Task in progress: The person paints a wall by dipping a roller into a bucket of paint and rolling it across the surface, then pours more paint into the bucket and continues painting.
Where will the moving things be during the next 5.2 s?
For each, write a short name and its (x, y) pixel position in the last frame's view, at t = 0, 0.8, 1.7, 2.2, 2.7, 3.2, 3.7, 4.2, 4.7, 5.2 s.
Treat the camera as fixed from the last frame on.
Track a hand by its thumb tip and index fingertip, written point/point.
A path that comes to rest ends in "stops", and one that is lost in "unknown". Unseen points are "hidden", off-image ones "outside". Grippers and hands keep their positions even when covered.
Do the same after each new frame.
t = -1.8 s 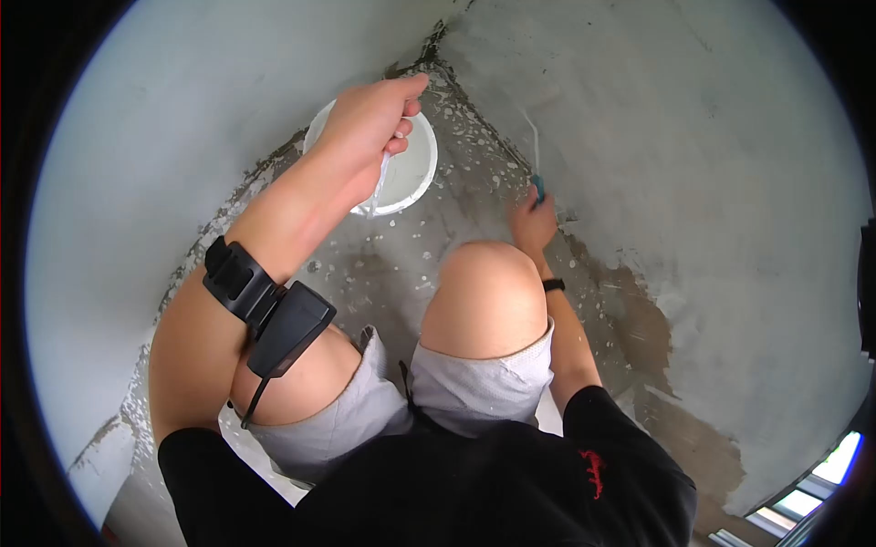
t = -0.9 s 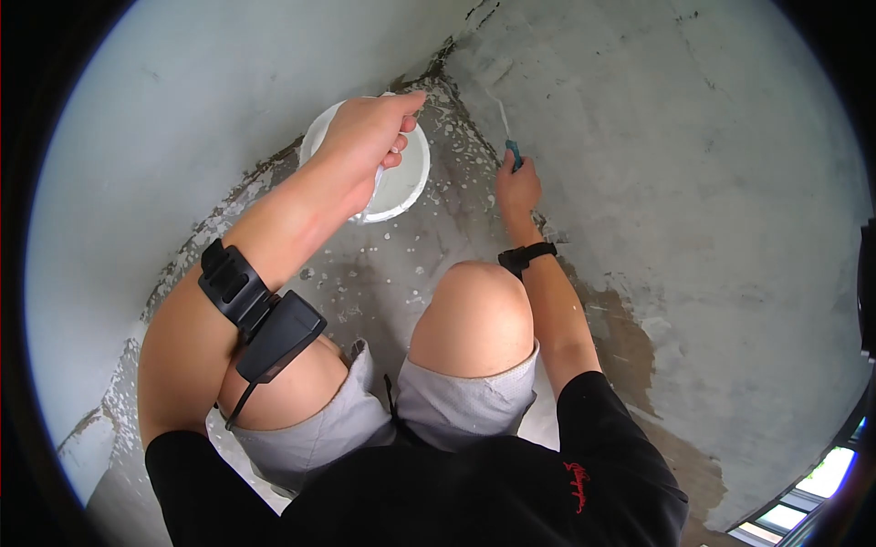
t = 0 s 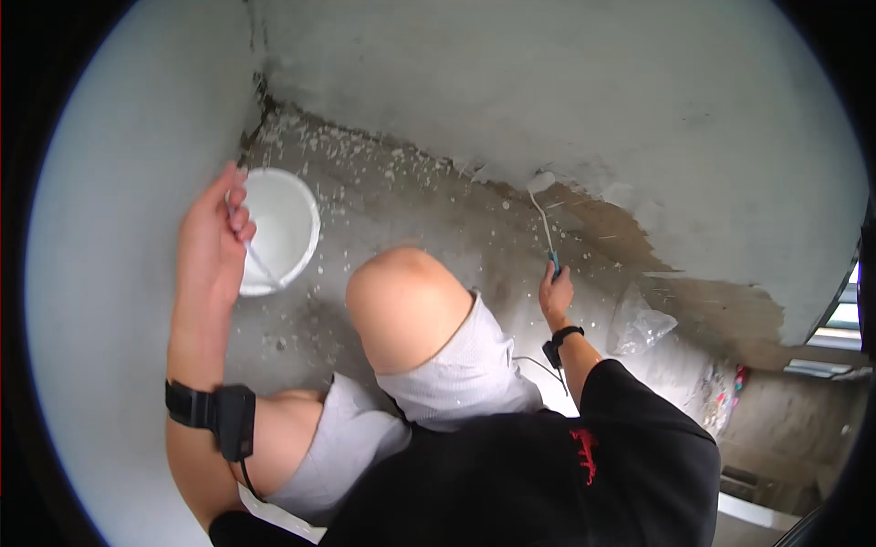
white paint bucket: (266, 231) (318, 211) (303, 221) (311, 217) (303, 222) (302, 226) (305, 224) (301, 222) (316, 220) (308, 227)
small paint roller with blue handle: (547, 230) (526, 210) (579, 253) (542, 239) (480, 197) (568, 247) (532, 229) (541, 226) (584, 253) (523, 211)
left hand: (232, 165)/(242, 173) (275, 163)/(287, 169) (261, 169)/(273, 175) (266, 167)/(278, 174) (257, 171)/(270, 176) (259, 171)/(271, 178) (264, 169)/(274, 177) (258, 171)/(270, 177) (274, 166)/(283, 173) (268, 167)/(279, 174)
right hand: (550, 265)/(557, 272) (537, 243)/(545, 248) (572, 282)/(575, 292) (538, 274)/(544, 283) (491, 228)/(502, 236) (567, 279)/(572, 289) (536, 265)/(543, 275) (551, 261)/(559, 269) (579, 287)/(580, 300) (532, 247)/(539, 258)

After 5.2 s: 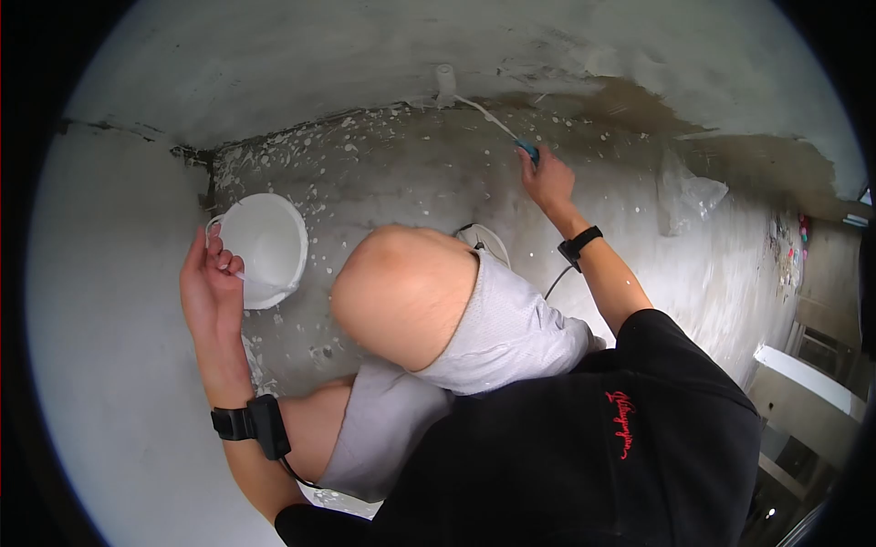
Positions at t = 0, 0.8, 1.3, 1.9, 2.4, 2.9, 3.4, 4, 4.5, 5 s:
white paint bucket: (263, 250) (252, 256) (253, 262) (267, 265) (242, 239) (255, 255) (257, 251) (261, 251) stops
small paint roller with blue handle: (493, 119) (476, 146) (319, 188) (311, 237) (295, 214) (293, 233) (298, 226) stops
left hand: (200, 228)/(216, 224) (207, 228)/(217, 232) (206, 230)/(217, 234) (229, 219)/(245, 225) (221, 224)/(236, 218) (216, 227)/(231, 224) (211, 228)/(227, 222) (217, 229)/(231, 222) (217, 229)/(230, 226) (214, 237)/(224, 234)
right hand: (519, 152)/(535, 159) (516, 180)/(528, 193) (381, 168)/(410, 165) (335, 213)/(347, 195) (325, 199)/(335, 185) (317, 218)/(321, 204) (324, 212)/(323, 195) (326, 212)/(327, 198) stops

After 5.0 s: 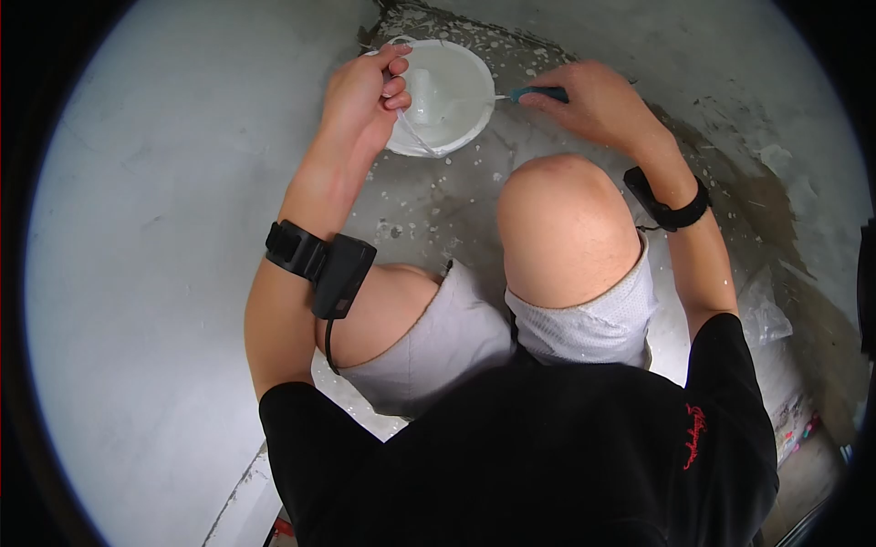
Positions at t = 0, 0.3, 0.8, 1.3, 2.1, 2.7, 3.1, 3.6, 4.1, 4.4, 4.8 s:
small paint roller with blue handle: (489, 98) (515, 86) (621, 80) (738, 177) (748, 172) (728, 116) (747, 150) (764, 203) (745, 213) (723, 183) (763, 200)
left hand: (394, 49)/(406, 53) (389, 44)/(404, 48) (390, 41)/(403, 43) (396, 35)/(409, 39) (395, 26)/(411, 39) (390, 25)/(405, 41) (387, 26)/(402, 41) (395, 26)/(408, 41) stops
right hand: (534, 102)/(540, 94) (587, 105)/(592, 94) (672, 134)/(683, 133) (734, 229)/(745, 234) (744, 221)/(751, 227) (731, 174)/(743, 180) (745, 200)/(754, 206) (755, 248)/(755, 253) (723, 250)/(711, 259) (705, 224)/(691, 235) (737, 228)/(718, 232)

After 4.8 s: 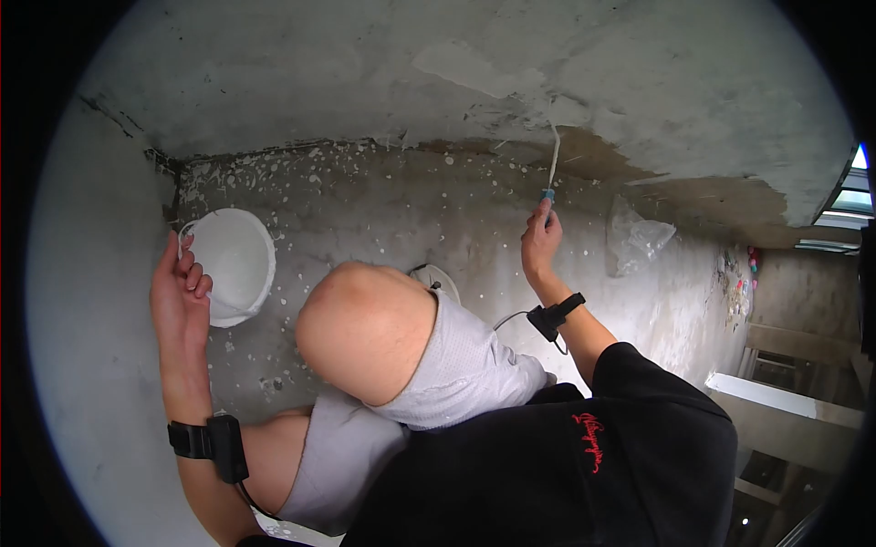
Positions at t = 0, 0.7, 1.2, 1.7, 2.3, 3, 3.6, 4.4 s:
small paint roller with blue handle: (554, 160) (533, 170) (536, 173) (543, 171) (518, 180) (525, 172) (531, 161) (498, 176)
right hand: (543, 202)/(531, 217) (530, 210)/(522, 232) (532, 212)/(526, 235) (538, 210)/(530, 230) (520, 210)/(517, 232) (522, 212)/(517, 230) (521, 209)/(515, 224) (500, 210)/(502, 233)

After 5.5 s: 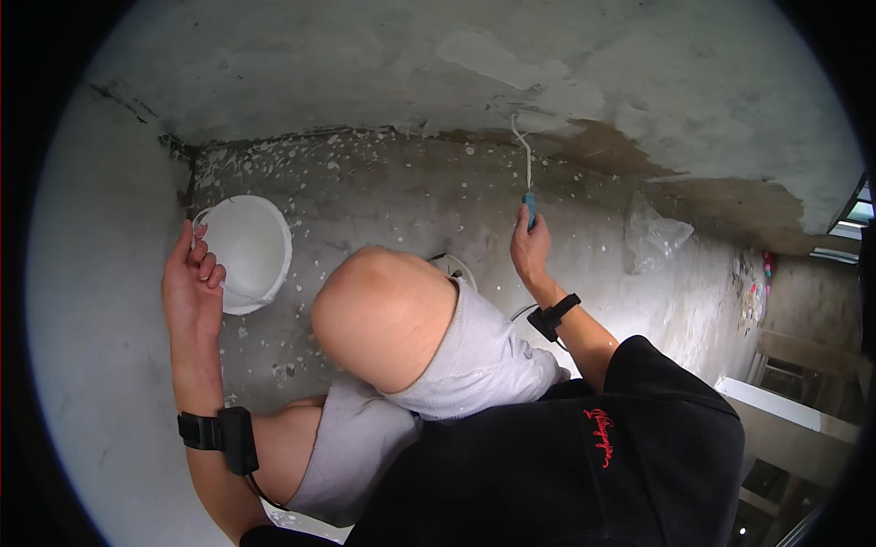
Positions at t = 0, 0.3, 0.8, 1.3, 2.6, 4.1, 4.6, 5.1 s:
small paint roller with blue handle: (528, 161) (544, 144) (522, 162) (531, 146) (503, 160) (491, 162) (505, 149) (490, 160)
right hand: (523, 207)/(522, 223) (530, 196)/(530, 207) (518, 206)/(518, 222) (517, 200)/(518, 210) (504, 206)/(509, 221) (491, 207)/(498, 222) (496, 202)/(503, 217) (486, 205)/(491, 222)

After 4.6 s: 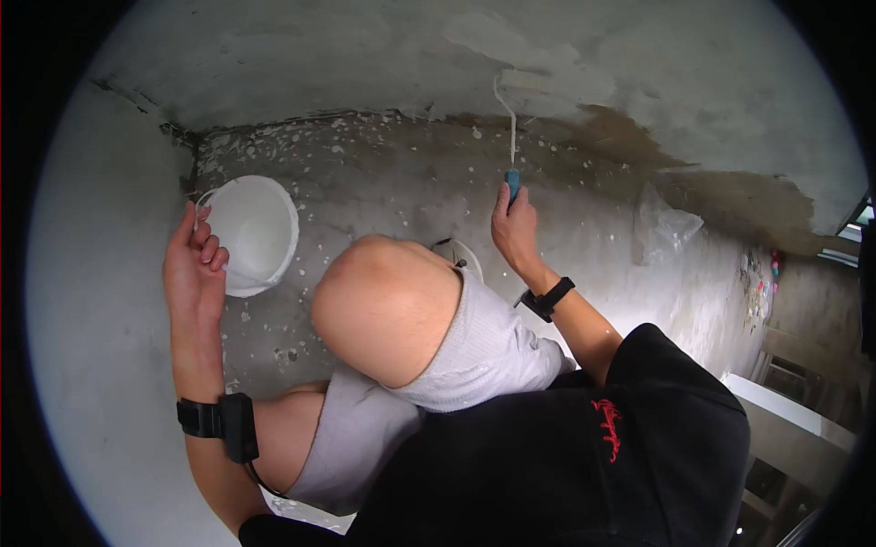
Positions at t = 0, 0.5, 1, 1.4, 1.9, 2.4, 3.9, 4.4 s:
small paint roller with blue handle: (513, 133) (498, 143) (491, 142) (476, 156) (474, 145) (464, 144) (501, 164) (511, 152)
right hand: (504, 186)/(510, 201) (494, 189)/(498, 207) (490, 189)/(496, 206) (478, 184)/(488, 202) (474, 176)/(475, 196) (463, 172)/(465, 192) (506, 195)/(505, 210) (515, 183)/(512, 198)

